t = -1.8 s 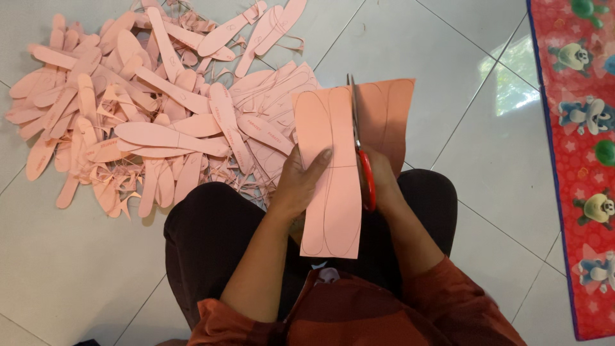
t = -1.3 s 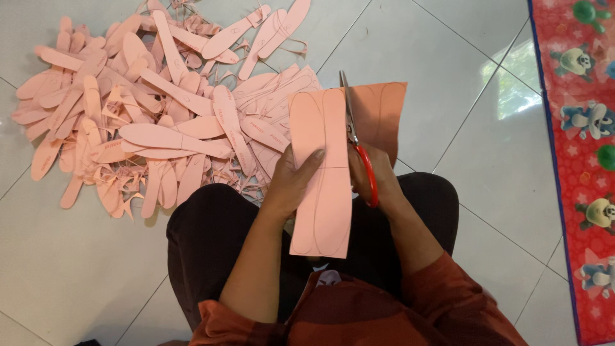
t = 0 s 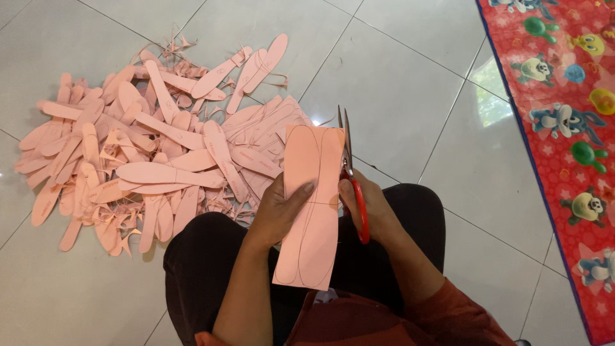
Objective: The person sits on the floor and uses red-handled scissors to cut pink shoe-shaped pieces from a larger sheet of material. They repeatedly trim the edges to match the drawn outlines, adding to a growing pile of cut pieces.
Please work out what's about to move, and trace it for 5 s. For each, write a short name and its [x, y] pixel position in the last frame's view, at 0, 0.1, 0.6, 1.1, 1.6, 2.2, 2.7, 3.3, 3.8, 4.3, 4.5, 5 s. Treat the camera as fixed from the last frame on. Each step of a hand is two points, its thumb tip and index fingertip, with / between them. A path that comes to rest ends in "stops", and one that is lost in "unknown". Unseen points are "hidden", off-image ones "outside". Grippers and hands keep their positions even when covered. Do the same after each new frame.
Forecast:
red-handled scissors: [351, 178] [351, 178] [356, 182] [358, 178] [349, 184] [351, 187] [348, 189] [335, 199] [344, 201] [343, 201] [341, 203] [339, 205]
pink sheet with shoe-sole outlines: [311, 204] [311, 204] [303, 207] [287, 186] [271, 183] [268, 177] [263, 171] [241, 168] [249, 167] [250, 160] [251, 149] [258, 118]
left hand: [311, 185]/[315, 174] [311, 185]/[315, 174] [304, 187]/[308, 177] [308, 181]/[317, 163] [309, 175]/[320, 166] [307, 174]/[316, 166] [299, 172]/[307, 165] [294, 169]/[295, 164] [316, 173]/[316, 169] [315, 173]/[315, 169] [311, 173]/[313, 169] [300, 162]/[275, 145]
right hand: [342, 178]/[335, 187] [344, 176]/[337, 189] [347, 181]/[351, 205] [361, 174]/[346, 203] [341, 185]/[327, 192] [348, 188]/[332, 200] [348, 190]/[335, 209] [332, 204]/[336, 227] [335, 208]/[326, 205] [337, 208]/[336, 218] [335, 209]/[339, 222] [333, 211]/[345, 229]

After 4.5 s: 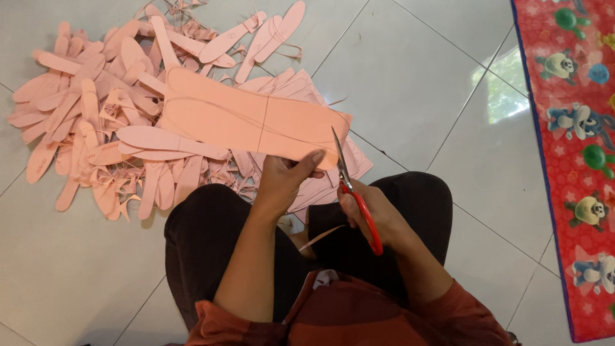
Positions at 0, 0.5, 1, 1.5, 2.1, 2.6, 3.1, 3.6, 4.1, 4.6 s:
pink sheet with shoe-sole outlines: [259, 122] [270, 89] [291, 87] [291, 85] [294, 84] [297, 87] [295, 85] [311, 95] [311, 96] [311, 102]
left hand: [319, 153]/[321, 148] [309, 140]/[284, 120] [322, 145]/[298, 115] [319, 146]/[297, 114] [318, 148]/[298, 113] [318, 149]/[295, 112] [317, 148]/[295, 117] [313, 145]/[313, 127] [311, 143]/[310, 126] [310, 144]/[298, 122]

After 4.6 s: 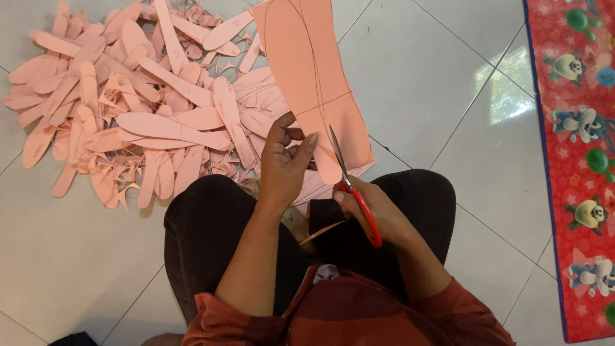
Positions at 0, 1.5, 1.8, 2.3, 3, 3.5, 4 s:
pink sheet with shoe-sole outlines: [316, 94] [304, 107] [302, 108] [326, 121] [326, 121] [327, 132] [331, 134]
left hand: [314, 137]/[303, 115] [306, 127]/[300, 113] [297, 128]/[291, 115] [321, 139]/[317, 125] [323, 140]/[318, 126] [321, 137]/[320, 129] [324, 138]/[322, 130]
right hand: [337, 193]/[339, 202] [334, 193]/[342, 201] [344, 204]/[341, 217] [340, 197]/[332, 190] [347, 201]/[332, 176] [344, 188]/[335, 182] [343, 188]/[341, 183]

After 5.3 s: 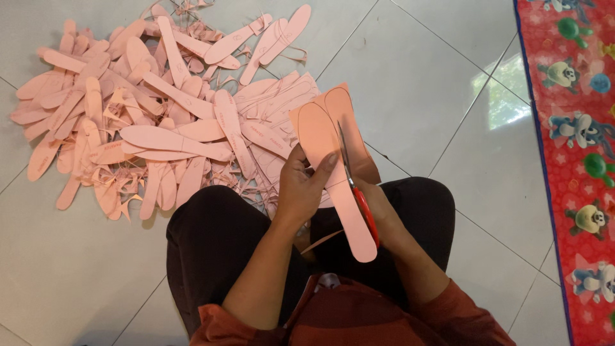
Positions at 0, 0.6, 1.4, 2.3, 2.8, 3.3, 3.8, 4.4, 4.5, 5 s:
red-handled scissors: [354, 189] [350, 189] [354, 182] [359, 180] [362, 181] [361, 182] [360, 187] [358, 180] [357, 172] [355, 177]
pink sheet with shoe-sole outlines: [334, 171] [330, 182] [332, 186] [333, 203] [330, 213] [322, 219] [314, 225] [286, 203] [283, 180] [268, 162]
left hand: [334, 155]/[329, 149] [320, 143]/[319, 140] [325, 146]/[326, 144] [338, 157]/[337, 150] [342, 167]/[340, 157] [339, 174]/[339, 164] [335, 183]/[339, 170] [295, 153]/[315, 139] [317, 165]/[326, 145] [319, 156]/[330, 154]
right hand: [340, 193]/[334, 176] [338, 188]/[336, 177] [347, 190]/[347, 190] [352, 188]/[354, 199] [352, 188]/[352, 198] [352, 191]/[352, 203] [348, 195]/[347, 201] [347, 187]/[349, 210] [347, 178]/[346, 200] [350, 176]/[328, 182]

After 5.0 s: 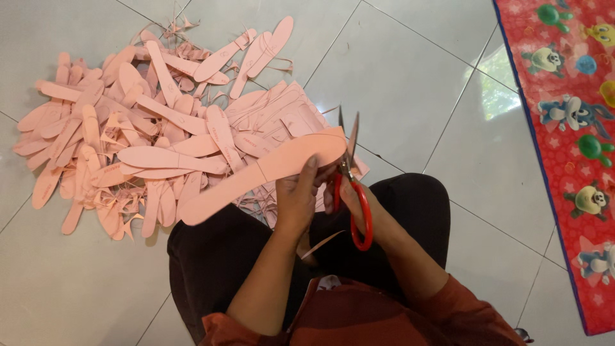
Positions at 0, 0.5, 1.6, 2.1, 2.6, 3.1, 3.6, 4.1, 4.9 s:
red-handled scissors: [350, 179] [353, 179] [348, 189] [346, 191] [347, 188] [348, 189] [345, 190] [348, 189] [351, 189]
pink sheet with shoe-sole outlines: [263, 171] [264, 169] [248, 143] [250, 130] [254, 131] [254, 126] [251, 120] [274, 121] [286, 119]
left hand: [312, 161]/[323, 158] [314, 158]/[329, 156] [300, 151]/[300, 146] [318, 156]/[299, 144] [322, 158]/[302, 146] [320, 158]/[303, 145] [316, 159]/[299, 147] [318, 158]/[307, 140] [323, 164]/[316, 144]
right hand: [344, 178]/[324, 186] [347, 193]/[332, 189] [340, 191]/[342, 213] [340, 198]/[333, 211] [348, 193]/[328, 201] [343, 194]/[346, 215] [342, 196]/[351, 218] [343, 195]/[337, 203] [340, 194]/[343, 203]

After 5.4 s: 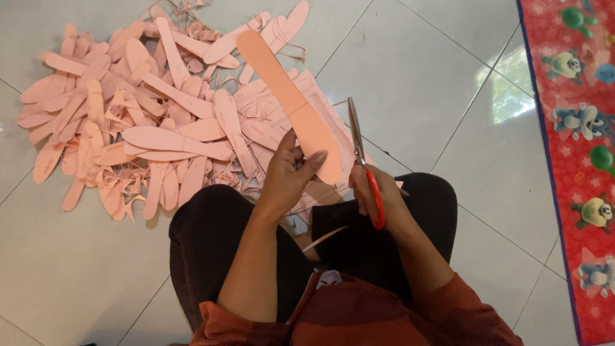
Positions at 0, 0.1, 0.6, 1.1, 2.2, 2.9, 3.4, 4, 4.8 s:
red-handled scissors: [363, 165] [364, 157] [339, 160] [333, 167] [357, 170] [335, 184] [334, 184] [333, 182] [344, 179]
pink sheet with shoe-sole outlines: [294, 107] [298, 107] [305, 111] [307, 116] [247, 118] stops
pink strip with one sole outline: [396, 185] [396, 185] [396, 185] [396, 185] [301, 127] [293, 115] [289, 113] [286, 113] [315, 124]
left hand: [325, 152]/[315, 125] [325, 153]/[311, 120] [303, 140]/[299, 124] [308, 144]/[301, 129] [298, 135]/[300, 127] [308, 147]/[289, 116] [307, 144]/[286, 113] [296, 136]/[283, 113] [321, 150]/[311, 125]
right hand: [356, 166]/[352, 186] [357, 154]/[353, 177] [324, 164]/[340, 153] [309, 174]/[318, 161] [336, 168]/[347, 153] [327, 187]/[324, 199] [327, 190]/[330, 203] [325, 186]/[334, 205] [339, 187]/[336, 188]

